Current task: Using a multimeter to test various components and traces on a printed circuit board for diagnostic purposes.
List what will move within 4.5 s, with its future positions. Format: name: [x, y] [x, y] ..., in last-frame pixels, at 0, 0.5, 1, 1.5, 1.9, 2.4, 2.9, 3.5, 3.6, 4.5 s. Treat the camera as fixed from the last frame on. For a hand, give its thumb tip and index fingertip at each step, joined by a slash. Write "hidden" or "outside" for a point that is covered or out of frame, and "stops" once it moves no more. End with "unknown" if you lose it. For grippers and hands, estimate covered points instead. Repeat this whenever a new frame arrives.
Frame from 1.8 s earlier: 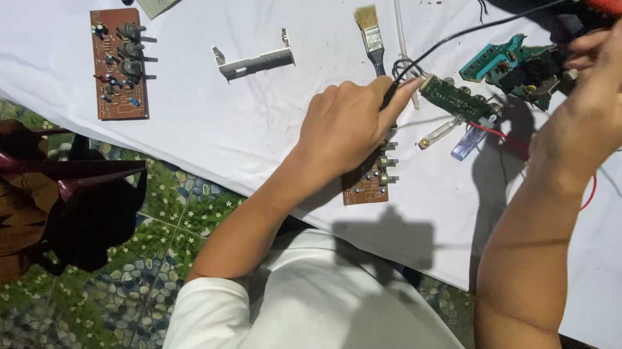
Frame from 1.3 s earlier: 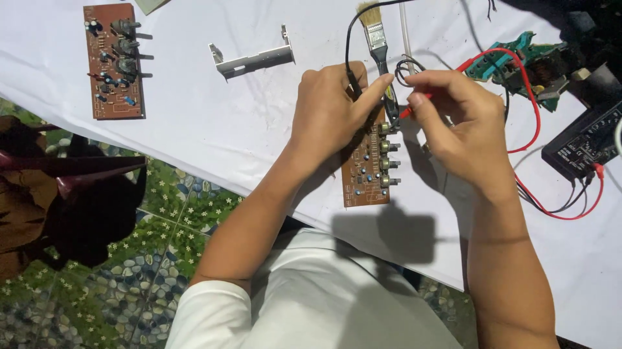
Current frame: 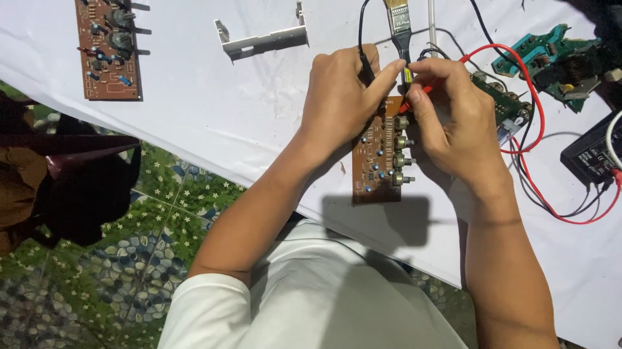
red multimeter probe: [428, 87] [426, 89] [426, 89] [421, 92] [417, 90] [425, 78] [476, 98] [421, 165] [416, 163] [409, 163]
right hand: [414, 91]/[416, 67] [413, 93]/[416, 65] [413, 92]/[417, 62] [407, 101]/[406, 76] [398, 96]/[412, 51] [400, 89]/[449, 37] [443, 104]/[558, 38] [396, 160]/[395, 155] [390, 159]/[388, 152] [389, 159]/[387, 156]

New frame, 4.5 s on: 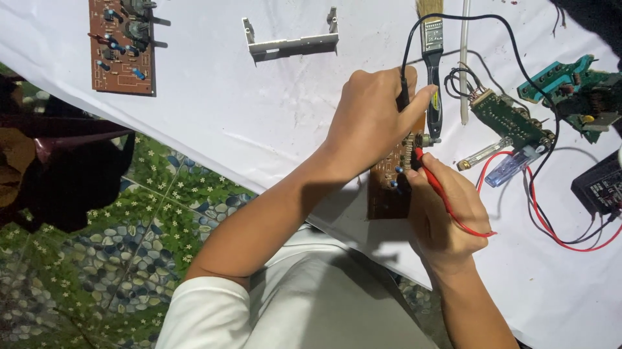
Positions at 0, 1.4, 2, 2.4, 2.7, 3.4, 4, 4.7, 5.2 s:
black multimeter probe: [403, 98] [411, 96] [413, 100] [413, 102] [413, 102] [416, 98] [415, 97] [414, 103] [412, 105]
red multimeter probe: [434, 182] [434, 182] [436, 184] [435, 184] [434, 183] [428, 189] [422, 194] stops
left hand: [428, 91]/[407, 107] [436, 83]/[410, 113] [436, 86]/[416, 113] [437, 88]/[413, 120] [436, 86]/[414, 115] [435, 84]/[413, 113] [434, 82]/[412, 112] [434, 87]/[408, 113] [431, 90]/[407, 116]
right hand: [412, 176]/[413, 173] [412, 175]/[411, 174] [415, 176]/[414, 174] [414, 175]/[413, 172] [413, 177]/[413, 175] [405, 180]/[406, 176] [401, 187]/[396, 181] stops

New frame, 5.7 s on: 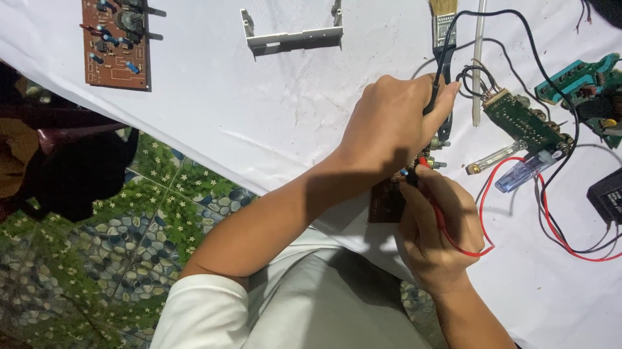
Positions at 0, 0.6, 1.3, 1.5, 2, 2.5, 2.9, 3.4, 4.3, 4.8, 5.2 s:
right hand: [412, 194]/[405, 186] [414, 200]/[401, 180] [417, 201]/[404, 183] [406, 206]/[404, 184] [412, 201]/[405, 177] [413, 205]/[405, 180] [412, 205]/[405, 179] [409, 203]/[404, 177] [410, 209]/[404, 180] [410, 204]/[403, 180] [411, 203]/[401, 180]

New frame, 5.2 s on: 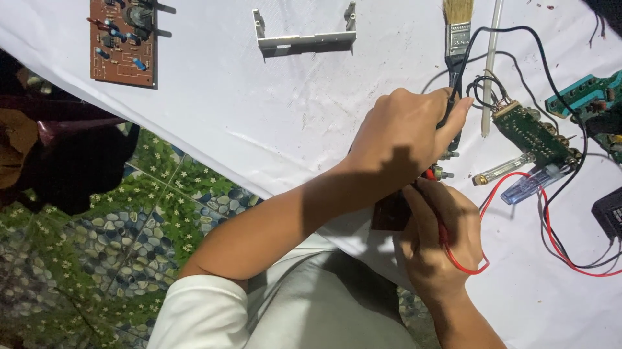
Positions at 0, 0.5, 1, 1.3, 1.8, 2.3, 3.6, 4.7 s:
left hand: [465, 104]/[445, 120] [465, 103]/[442, 124] [468, 107]/[436, 134] [467, 109]/[433, 136] [461, 117]/[439, 123] [465, 112]/[437, 134] [465, 113]/[439, 130] [464, 115]/[443, 128]

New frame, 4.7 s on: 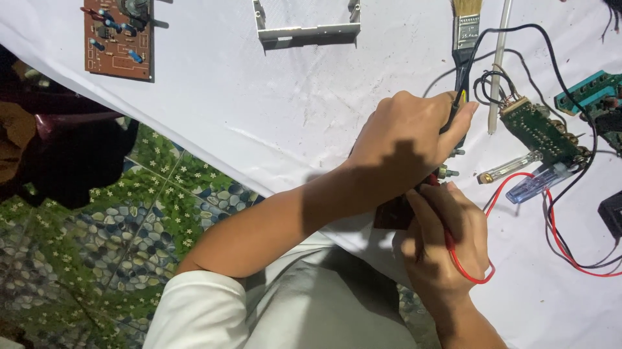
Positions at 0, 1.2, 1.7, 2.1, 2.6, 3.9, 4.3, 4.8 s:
black multimeter probe: [448, 122] [449, 128] [446, 128] [447, 129] [449, 129] [459, 129] [472, 127] [461, 133]
red multimeter probe: [447, 233] [450, 238] [450, 237] [451, 237] [454, 240] [455, 235] [453, 255] [456, 275]
left hand: [468, 112]/[446, 125] [465, 122]/[445, 124] [467, 121]/[442, 136] [467, 122]/[444, 132] [471, 124]/[444, 133] [475, 122]/[446, 141] [483, 130]/[452, 138] [484, 128]/[439, 151]
right hand: [416, 213]/[412, 194] [420, 216]/[413, 196] [416, 214]/[411, 195] [416, 213]/[413, 195] [420, 215]/[414, 198] [421, 214]/[418, 198] [419, 229]/[413, 220] [427, 230]/[407, 227]

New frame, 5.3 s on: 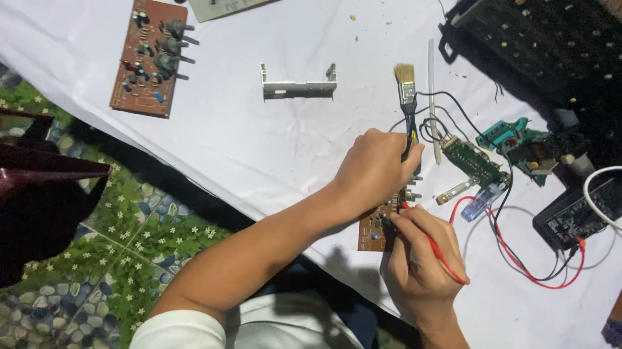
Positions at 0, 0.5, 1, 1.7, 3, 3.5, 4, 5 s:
red multimeter probe: [432, 243] [435, 234] [435, 236] [438, 233] [432, 186] [432, 202] [436, 232] [464, 252]
right hand: [398, 233]/[395, 220] [402, 231]/[396, 213] [400, 230]/[394, 216] [401, 229]/[398, 213] [416, 190]/[426, 167] [414, 202]/[425, 184] [408, 231]/[416, 226] [475, 254]/[476, 247]

